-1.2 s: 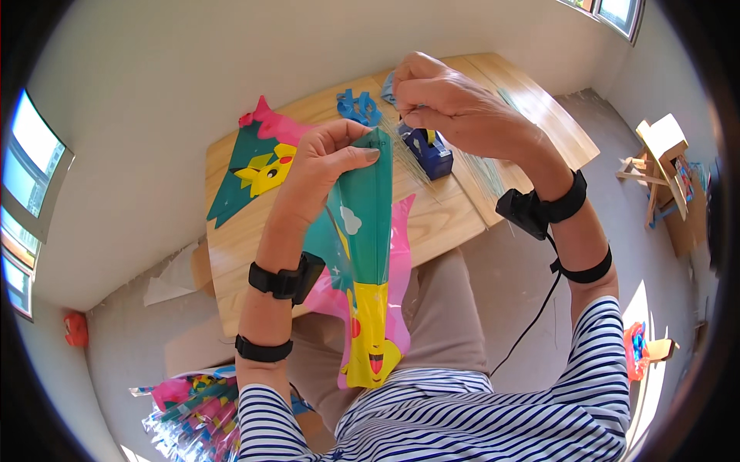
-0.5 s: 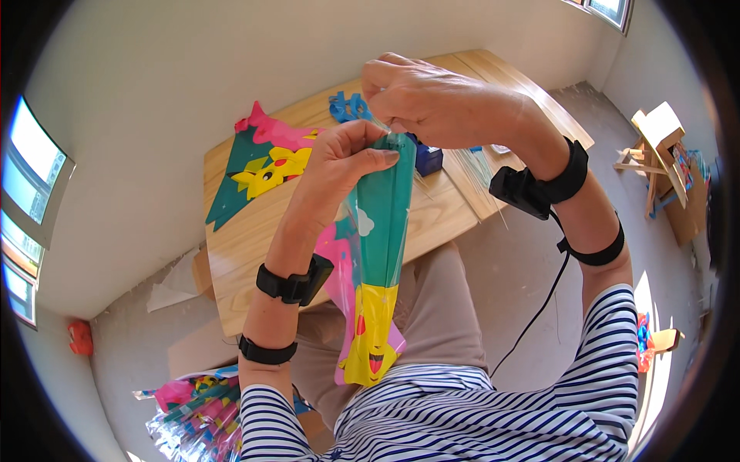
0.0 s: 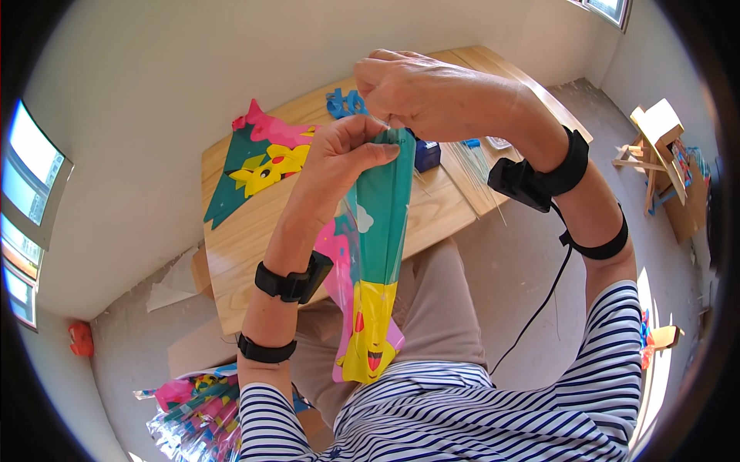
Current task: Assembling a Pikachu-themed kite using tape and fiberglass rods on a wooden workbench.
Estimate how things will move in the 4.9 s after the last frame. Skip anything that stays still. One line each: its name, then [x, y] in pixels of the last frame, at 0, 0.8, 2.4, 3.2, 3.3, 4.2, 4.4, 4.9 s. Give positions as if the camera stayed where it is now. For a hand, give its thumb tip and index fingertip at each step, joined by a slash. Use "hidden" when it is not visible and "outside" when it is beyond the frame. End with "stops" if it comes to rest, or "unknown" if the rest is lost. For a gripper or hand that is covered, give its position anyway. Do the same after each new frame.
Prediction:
teal and pink Pikachu kite: [375, 256] [375, 262] [373, 269] [368, 272] [368, 272] [362, 270] [359, 260] [387, 223]
small piece of clear tape: [387, 125] [388, 127] [389, 146] hidden hidden hidden hidden hidden
left hand: [394, 148]/[395, 140] [395, 143]/[395, 144] [391, 156]/[389, 159] [380, 153]/[377, 155] [379, 153]/[376, 155] [358, 138]/[360, 150] [344, 132]/[347, 130] [362, 273]/[336, 233]
right hand: [405, 110]/[396, 118] [404, 113]/[401, 113] [400, 135]/[402, 130] [389, 139]/[393, 148] [390, 138]/[392, 146] [380, 160]/[375, 165] [384, 193]/[383, 196] [403, 103]/[405, 117]

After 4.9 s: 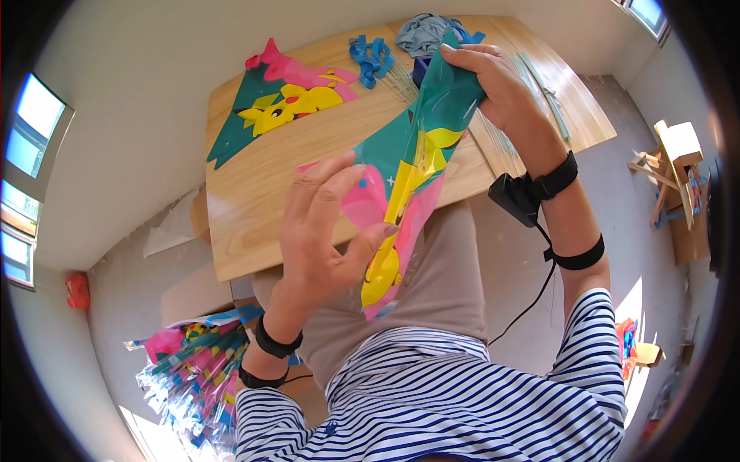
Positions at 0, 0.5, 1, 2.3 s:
teal and pink Pikachu kite: [410, 171] [363, 142] [354, 133] [376, 167]
left hand: [381, 222]/[358, 172] [405, 248]/[402, 213] [382, 219]/[363, 192] [343, 262]/[348, 258]
right hand: [443, 47]/[443, 62] [411, 34]/[399, 36] [424, 44]/[411, 48] [444, 63]/[431, 62]

